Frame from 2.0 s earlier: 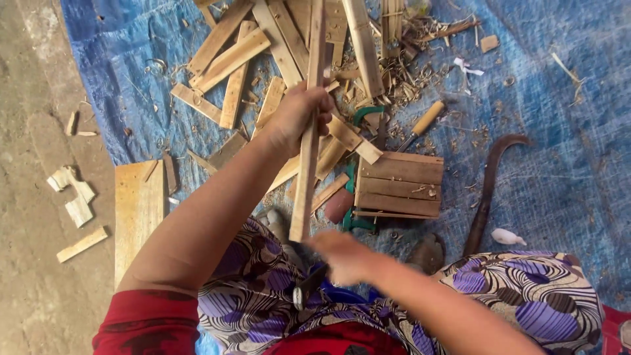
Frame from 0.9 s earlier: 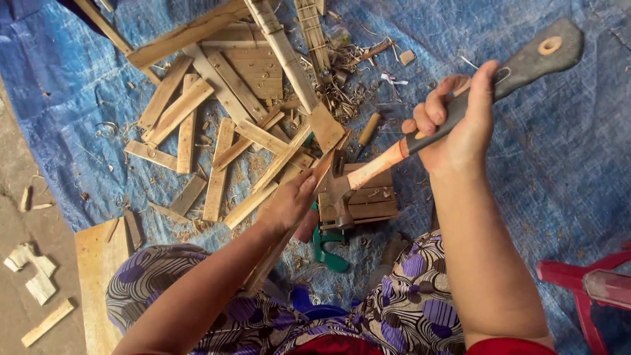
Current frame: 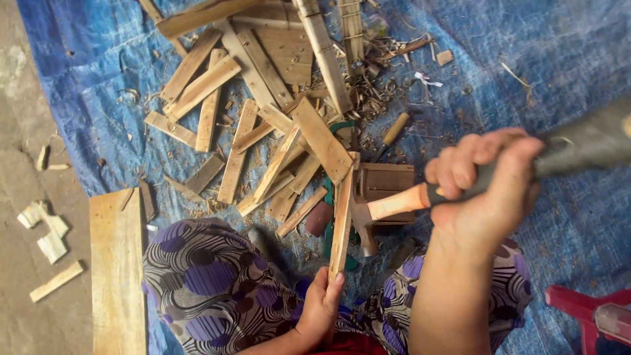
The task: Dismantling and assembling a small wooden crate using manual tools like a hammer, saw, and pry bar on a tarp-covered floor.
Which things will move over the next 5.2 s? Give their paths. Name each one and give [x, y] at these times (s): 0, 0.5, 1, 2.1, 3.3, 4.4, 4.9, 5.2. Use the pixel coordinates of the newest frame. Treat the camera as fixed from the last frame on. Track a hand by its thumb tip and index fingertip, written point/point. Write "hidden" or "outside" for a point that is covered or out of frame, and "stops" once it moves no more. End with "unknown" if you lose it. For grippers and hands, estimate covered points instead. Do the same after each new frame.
claw hammer with black and orange handle: [458, 187] [419, 216] [417, 217] [427, 229] [481, 292] [480, 290] [463, 290] [451, 299]
narrow wooden slat with reddish grain: [341, 225] [332, 232] [330, 230] [346, 251] [322, 183] [323, 194] stops
L-shaped pair of nailed wooden slats: [321, 140] [304, 149] [298, 147] [315, 160] [289, 107] [305, 125] stops
left hand: [340, 277]/[341, 283] [333, 286]/[336, 285] [333, 279]/[335, 284] [330, 280]/[347, 308] [312, 237]/[318, 234] [383, 232]/[382, 236] [405, 189]/[398, 199] [442, 154]/[418, 149]
right hand: [537, 147]/[490, 163] [511, 212]/[468, 203] [499, 209]/[457, 199] [596, 229]/[567, 204] outside [574, 352]/[570, 339] [493, 347]/[504, 337] [508, 350]/[506, 351]

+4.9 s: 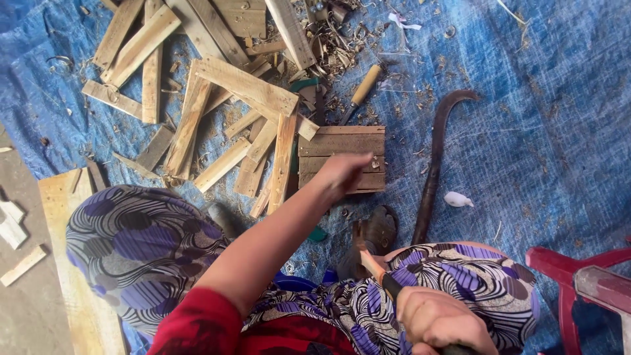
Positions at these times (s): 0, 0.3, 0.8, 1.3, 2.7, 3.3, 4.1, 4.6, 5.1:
claw hammer with black and orange handle: [390, 285] [391, 286] [388, 278] [385, 247] [380, 135] [371, 159] [358, 164] [374, 162] [353, 187]
narrow wooden slat with reddish grain: [282, 164] [282, 164] [285, 166] [239, 153] [283, 186] [286, 189] [280, 190] stops
L-shaped pair of nailed wooden slats: [247, 86] [247, 86] [249, 92] [267, 97] [353, 140] [337, 127] [344, 138] [343, 129] [343, 128]
left hand: [370, 154]/[361, 167] [406, 113]/[385, 107] [303, 169]/[286, 162] [251, 163]/[245, 151] [291, 198]/[286, 182] [294, 199]/[289, 185] [283, 190]/[280, 184] [278, 196]/[278, 186] [279, 194]/[278, 184]
right hand: [415, 350]/[432, 337] [444, 343]/[443, 343] [430, 324]/[439, 315] [433, 253]/[436, 243] [370, 40]/[373, 61] [373, 91]/[378, 94] [373, 89]/[373, 106] [426, 98]/[413, 120] [384, 146]/[380, 148]

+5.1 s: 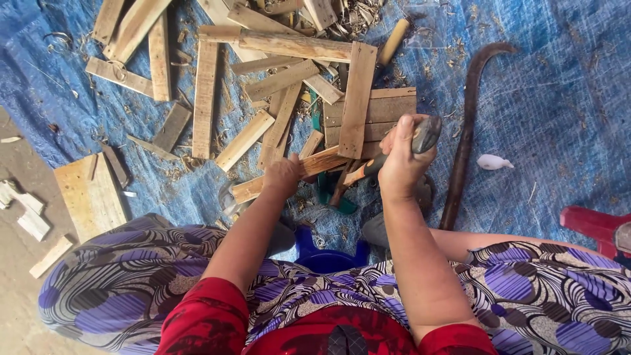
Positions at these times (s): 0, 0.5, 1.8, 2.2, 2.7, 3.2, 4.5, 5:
claw hammer with black and orange handle: [375, 166] [368, 167] [404, 123] [397, 128] [361, 136] [427, 136] [446, 129] [469, 117]
narrow wooden slat with reddish grain: [292, 174] [291, 173] [308, 176] [313, 186] [301, 172] [271, 173] [298, 171] [308, 198]
L-shaped pair of nailed wooden slats: [357, 100] [354, 102] [365, 87] [347, 94] [339, 81] [337, 86] stops
left hand: [292, 172]/[291, 163] [293, 170]/[290, 164] [305, 179]/[291, 194] [307, 191]/[293, 208] [292, 193]/[291, 191] [253, 182]/[231, 201] [274, 190]/[249, 203] [307, 255]/[317, 262]
right hand: [409, 119]/[403, 122] [388, 118]/[390, 125] [468, 46]/[448, 74] [445, 60]/[429, 87] [377, 76]/[378, 85] [476, 63]/[483, 68] [570, 74]/[532, 91] outside/[623, 56]

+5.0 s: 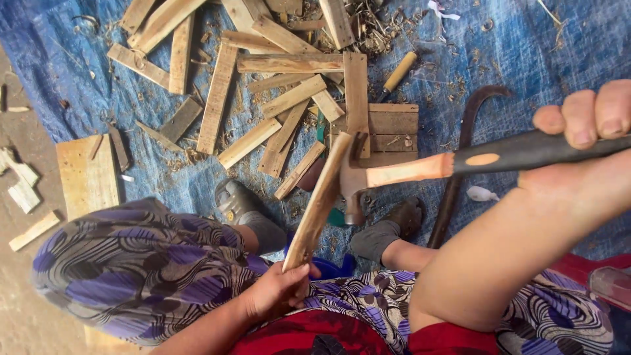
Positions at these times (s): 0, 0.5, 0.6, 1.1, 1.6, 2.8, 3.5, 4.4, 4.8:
claw hammer with black and orange handle: [483, 159] [431, 216] [433, 225] [388, 259] [331, 271] [546, 235] [448, 180] [423, 162] [422, 161]
narrow wooden slat with reddish grain: [314, 212] [294, 224] [296, 225] [291, 211] [198, 161] [483, 17] [194, 114] [202, 109] [202, 109]
left hand: [306, 269]/[315, 276] [300, 280]/[299, 290] [300, 279]/[299, 287] [298, 263]/[300, 271] [266, 211]/[268, 196] [447, 69]/[434, 70] [208, 143]/[194, 147] [349, 149]/[340, 147] [370, 133]/[363, 130]
right hand: outside outside/[584, 204] outside/[595, 219] outside/[515, 310] [473, 338]/[435, 296] outside/[623, 251] [500, 149]/[501, 153] [464, 138]/[461, 144] [451, 134]/[445, 143]

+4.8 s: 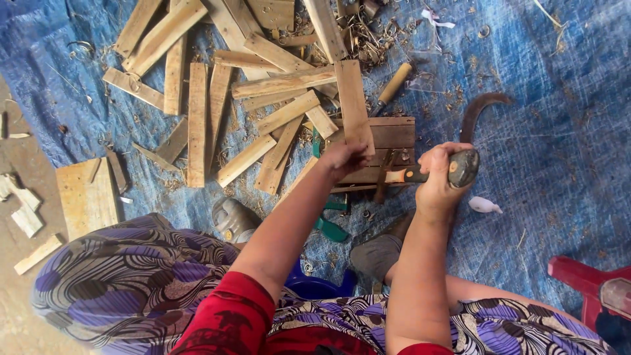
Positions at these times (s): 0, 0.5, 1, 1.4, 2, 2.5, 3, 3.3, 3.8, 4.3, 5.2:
claw hammer with black and orange handle: [416, 176] [410, 174] [401, 172] [403, 172] [411, 174] [409, 190] [400, 222] [382, 238] [390, 227] [370, 231] [392, 225]
L-shaped pair of nailed wooden slats: [354, 108] [305, 96] [278, 124] [315, 147] [323, 174] [283, 175] [273, 177] [281, 176] [295, 190] [295, 191] [313, 183]
left hand: [365, 144]/[359, 142] [283, 101]/[297, 115] [272, 134]/[271, 152] [290, 170]/[285, 184] [342, 196]/[313, 181] [266, 195]/[265, 169] [258, 191]/[256, 168] [275, 195]/[264, 172] [286, 205]/[278, 181] [284, 206]/[277, 181] [304, 203]/[290, 177]
right hand: [444, 148]/[439, 156] [426, 142]/[424, 149] [403, 139]/[409, 148] [407, 136]/[410, 146] [433, 139]/[430, 144] [419, 202]/[420, 183] [398, 232]/[410, 203] [372, 235]/[377, 235] [381, 228]/[391, 218] [360, 236]/[375, 219] [381, 228]/[397, 211]

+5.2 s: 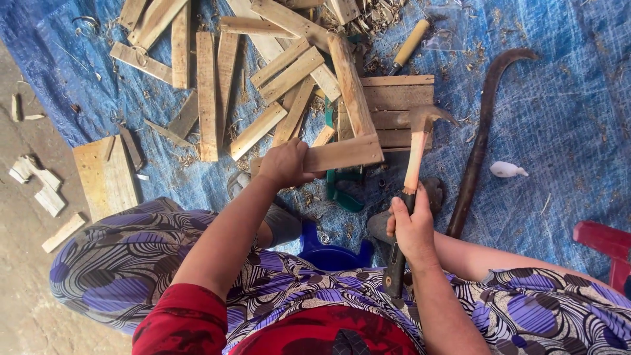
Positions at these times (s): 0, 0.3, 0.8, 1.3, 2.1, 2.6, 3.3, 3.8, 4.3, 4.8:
claw hammer with black and orange handle: [409, 197] [408, 198] [398, 195] [393, 197] [390, 190] [400, 201] [465, 168] [450, 171] [384, 160] [381, 156]
L-shaped pair of nailed wooden slats: [325, 157] [329, 141] [294, 101] [296, 111] [326, 125] [382, 151] [407, 136] [302, 130] [292, 127] [292, 131]
left hand: [317, 178]/[301, 152] [320, 164]/[309, 135] [297, 128]/[292, 105] [297, 142]/[303, 117] [333, 149]/[322, 129] [330, 151]/[309, 112] [305, 125]/[290, 111] [279, 152]/[274, 153] [275, 147]/[252, 131] [270, 151]/[252, 136]
right hand: [397, 200]/[414, 183] [397, 198]/[414, 182] [386, 195]/[394, 185] [380, 198]/[393, 187] [378, 195]/[396, 176] [370, 206]/[393, 170] [450, 168]/[468, 151] [426, 182]/[436, 164] [376, 165]/[383, 157] [372, 158]/[378, 158]

